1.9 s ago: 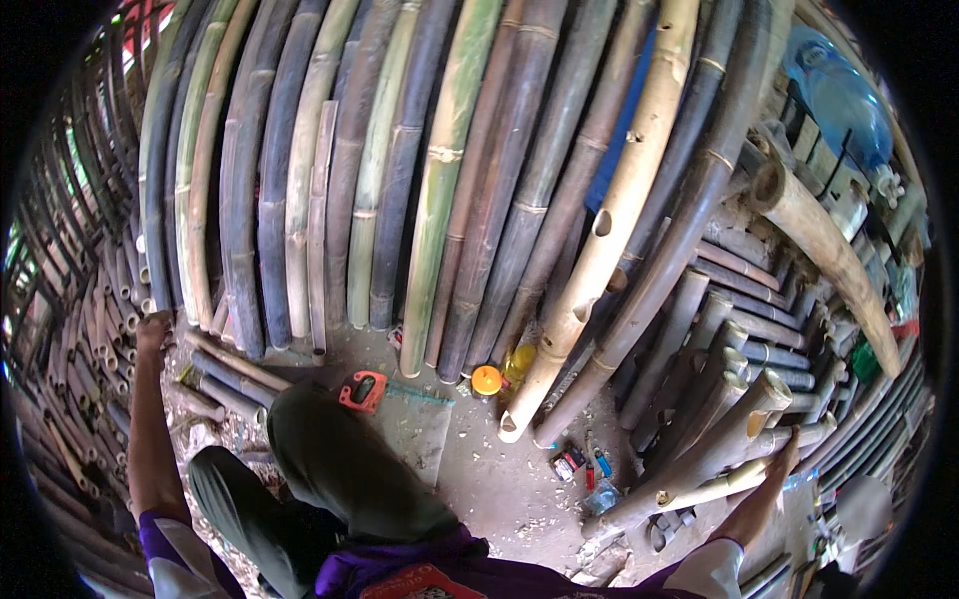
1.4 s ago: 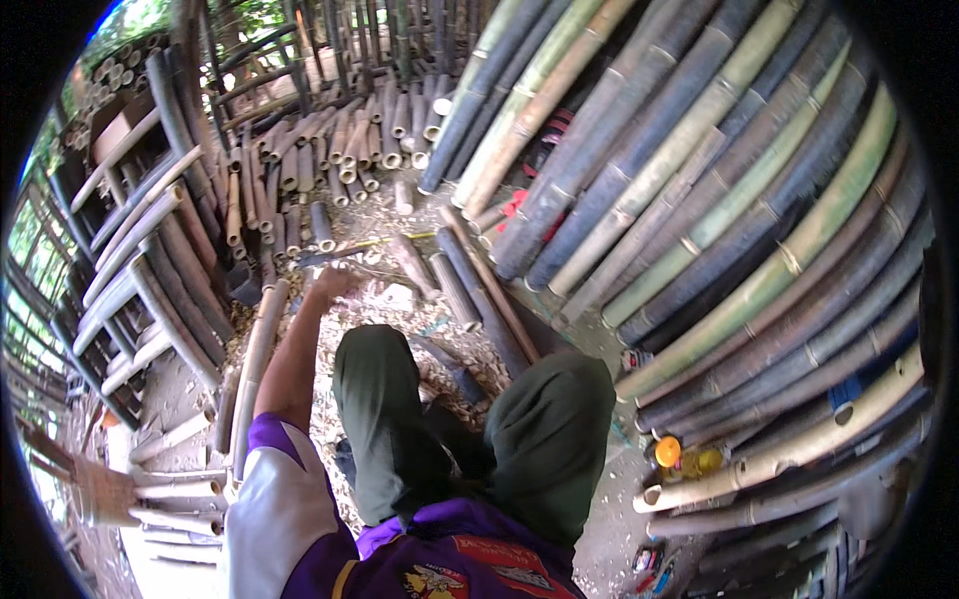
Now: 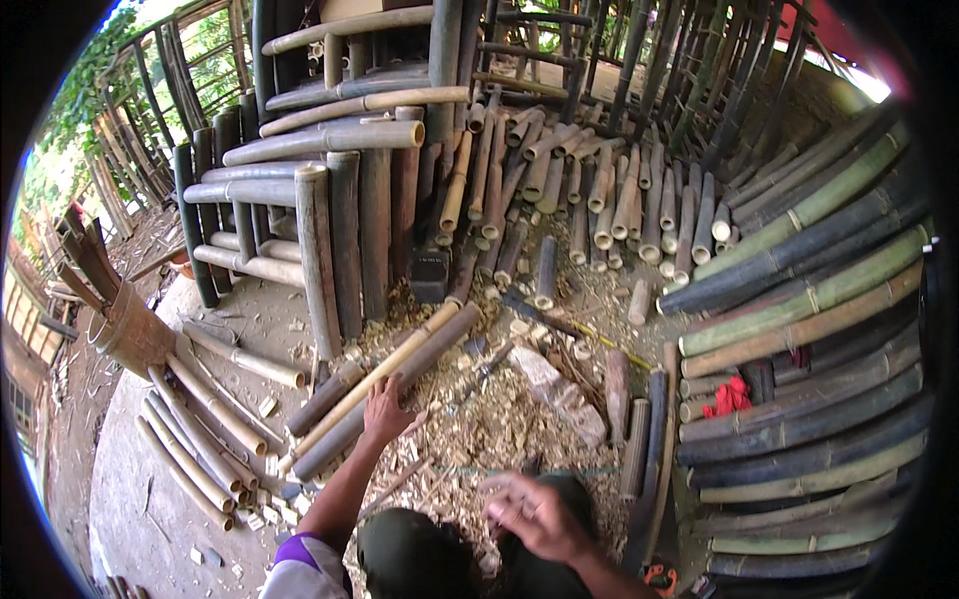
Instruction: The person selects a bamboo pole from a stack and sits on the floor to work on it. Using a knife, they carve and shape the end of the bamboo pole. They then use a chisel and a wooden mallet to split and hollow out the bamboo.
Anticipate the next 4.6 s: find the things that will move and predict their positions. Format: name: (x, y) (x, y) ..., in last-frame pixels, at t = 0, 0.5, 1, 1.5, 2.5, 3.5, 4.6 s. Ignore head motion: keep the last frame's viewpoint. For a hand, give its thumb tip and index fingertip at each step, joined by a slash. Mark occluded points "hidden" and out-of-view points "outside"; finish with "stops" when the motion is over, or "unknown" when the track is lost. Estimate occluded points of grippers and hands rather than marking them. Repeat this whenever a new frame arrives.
yellow bamboo pole: (456, 183) (456, 183) (454, 178) (481, 217) (569, 258) (518, 192) (490, 168)
left hand: (417, 417)/(399, 376) (427, 382)/(406, 337) (438, 382)/(416, 335) (428, 380)/(410, 336) stops
right hand: (495, 508)/(485, 488) (487, 308)/(483, 323) (457, 201)/(463, 210) (509, 266)/(506, 268) (590, 400)/(593, 377) (508, 240)/(510, 243) (446, 222)/(465, 219)

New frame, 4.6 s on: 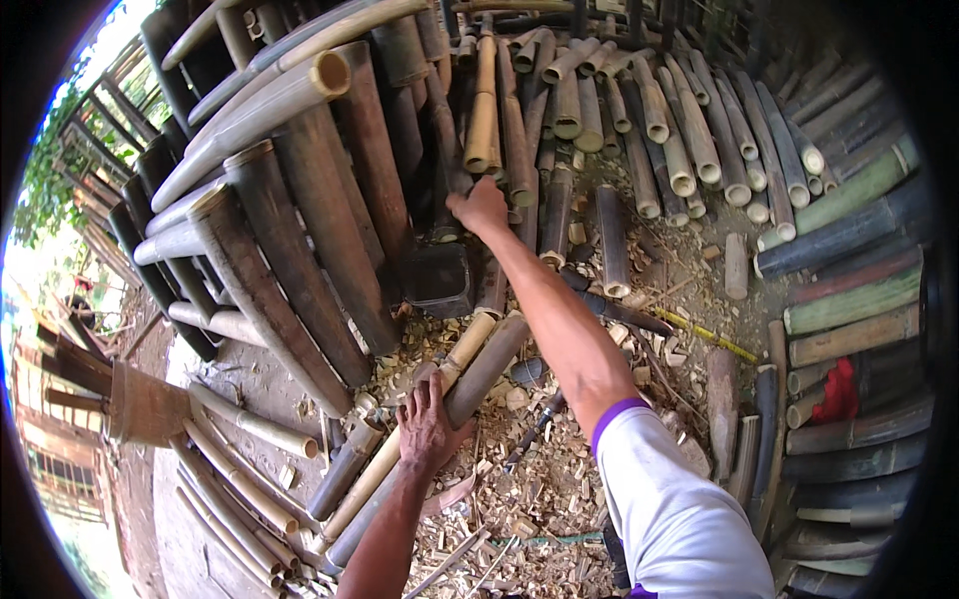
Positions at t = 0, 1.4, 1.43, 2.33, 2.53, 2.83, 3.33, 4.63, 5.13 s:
dark gray bamboo pole: (445, 142) (473, 119) (475, 110) (435, 128) (435, 128) (433, 125) (434, 122) hidden hidden
short brown bamboo tube: (515, 147) (515, 147) (515, 147) (546, 139) (517, 138) (526, 148) (526, 148) hidden hidden
right hand: (447, 198)/(474, 186) (461, 204)/(491, 186) (465, 190)/(495, 173) (542, 171)/(545, 177) (515, 172)/(532, 157) (457, 206)/(481, 191) (475, 181)/(475, 183) outside unknown

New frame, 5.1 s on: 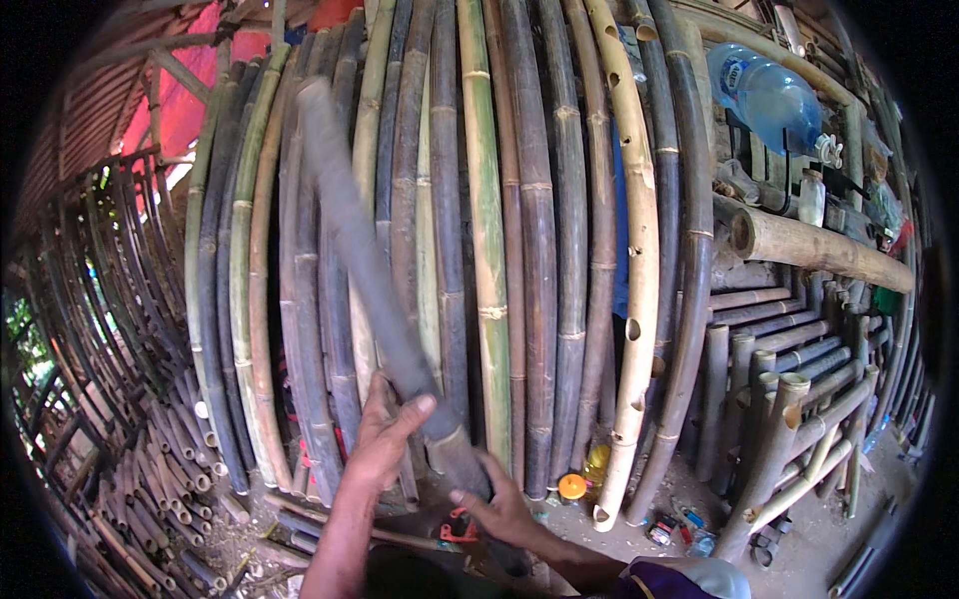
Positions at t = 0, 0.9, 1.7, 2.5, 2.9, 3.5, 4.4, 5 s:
dark gray bamboo pole: (393, 329) (688, 238) (680, 232) (672, 216) (671, 219) (686, 201) outside outside
left hand: (424, 402)/(400, 370) (310, 598)/(310, 582) (302, 596)/(298, 582) (298, 596)/(298, 577) outside/(294, 579) outside/(296, 589) outside unknown
right hand: (457, 493)/(474, 448) (678, 265)/(687, 250) (663, 260)/(674, 249) (661, 271)/(673, 258) (658, 271)/(669, 258) (667, 265)/(687, 257) outside outside

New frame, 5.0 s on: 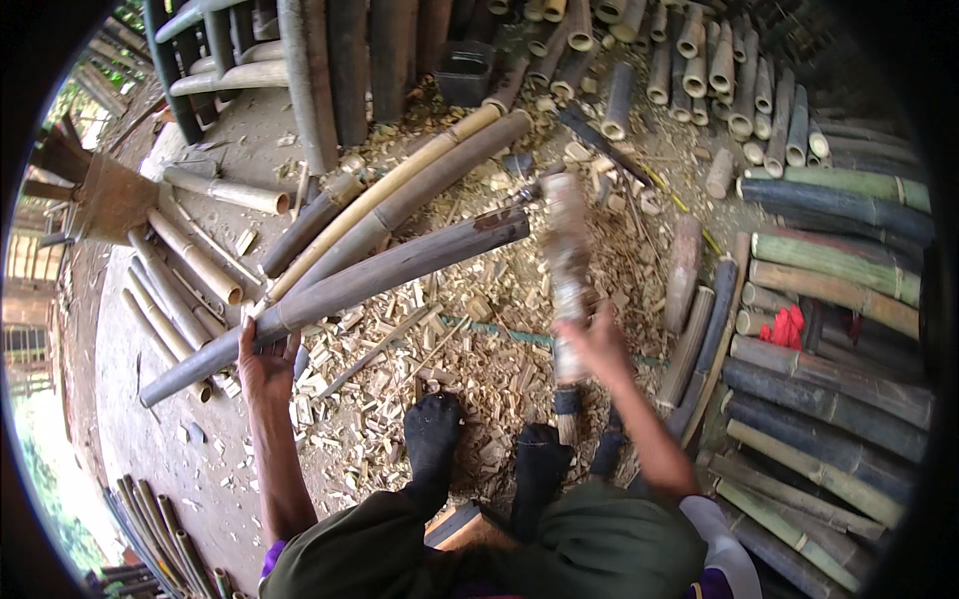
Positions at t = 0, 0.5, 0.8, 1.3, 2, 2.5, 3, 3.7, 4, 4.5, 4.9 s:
dark gray bamboo pole: (337, 294) (369, 329) (365, 337) (333, 373) (330, 369) (326, 370) (332, 361) (329, 366) (328, 367) (334, 364) (339, 363)
pale wooden chopping block: (568, 277) (475, 352) stops
short curved knife with wrapped handle: (566, 404) (566, 404) (586, 363) (633, 342) stops
long knife with dark handle: (611, 437) (611, 437) (611, 437) (610, 414) (509, 345) (456, 363) (483, 350) (479, 358) (442, 355) (498, 346) (482, 342)
left hand: (245, 320)/(258, 315) (308, 357)/(318, 362) (403, 361)/(389, 316) (383, 376)/(385, 346) (387, 366)/(394, 355) (387, 364)/(395, 349) (393, 361)/(401, 347) (398, 352)/(398, 338) (397, 352)/(396, 340) (408, 357)/(402, 334) (408, 370)/(401, 352)
right hand: (555, 323)/(589, 308) (539, 407)/(572, 382) (572, 398)/(594, 376) (603, 441)/(635, 420) (556, 393)/(568, 365) (520, 380)/(533, 362) (538, 370)/(549, 359) (526, 367)/(538, 354) (515, 371)/(527, 355) (547, 360)/(556, 347) (537, 359)/(549, 345)

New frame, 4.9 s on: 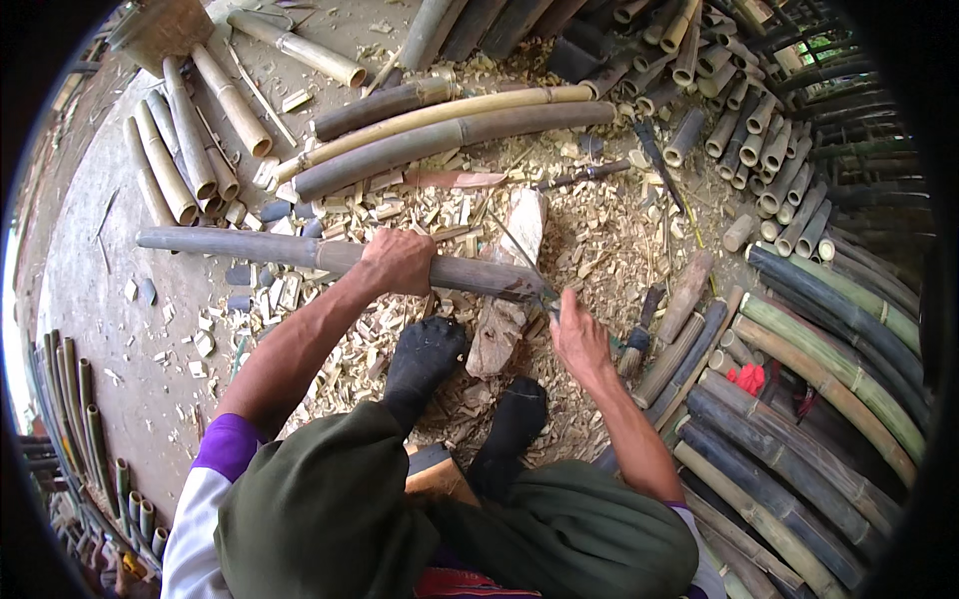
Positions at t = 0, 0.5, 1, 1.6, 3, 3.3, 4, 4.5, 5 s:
dark gray bamboo pole: (342, 258) (332, 261) (333, 259) (329, 260) (347, 267) (336, 275) (334, 277) (336, 279) (201, 142)
long knife with dark handle: (532, 270) (534, 265) (530, 265) (525, 265) (549, 290) (530, 263) (535, 257) (574, 316) (582, 336)
left hand: (413, 287)/(410, 268) (411, 269)/(412, 256) (419, 264)/(423, 249) (402, 277)/(404, 264) (408, 293)/(411, 273) (402, 276)/(404, 270) (405, 272)/(404, 262) (287, 264)/(289, 281) (186, 84)/(201, 68)
right hand: (548, 314)/(563, 305) (552, 312)/(568, 303) (548, 312)/(561, 296) (556, 320)/(567, 310) (557, 319)/(571, 313) (548, 309)/(564, 301) (548, 313)/(567, 306) (557, 343)/(554, 336) (564, 359)/(558, 365)

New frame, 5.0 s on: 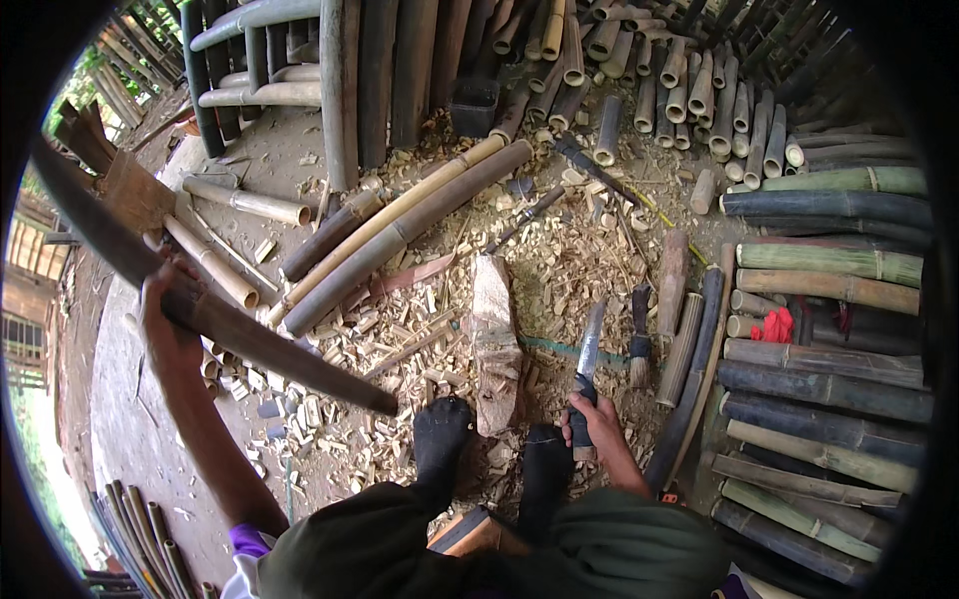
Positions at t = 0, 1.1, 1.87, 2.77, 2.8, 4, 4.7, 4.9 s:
dark gray bamboo pole: (202, 311) (358, 376) (363, 373) (356, 382) (355, 383) (355, 384) (356, 384) (364, 377)
long knife with dark handle: (587, 367) (532, 336) (522, 329) (493, 321) (486, 318) (514, 309) (512, 315) (540, 338)
left hand: (173, 272)/(179, 253) (400, 386)/(398, 356) (419, 366)/(419, 357) (417, 366)/(414, 353) (417, 367)/(413, 353) (427, 381)/(418, 362) (419, 370)/(416, 354) (429, 363)/(425, 346)
right hand: (576, 394)/(574, 401) (557, 385)/(568, 358) (553, 360)/(561, 345) (540, 360)/(551, 344) (536, 363)/(547, 346) (539, 354)/(552, 331) (543, 361)/(559, 340) (564, 357)/(575, 341)

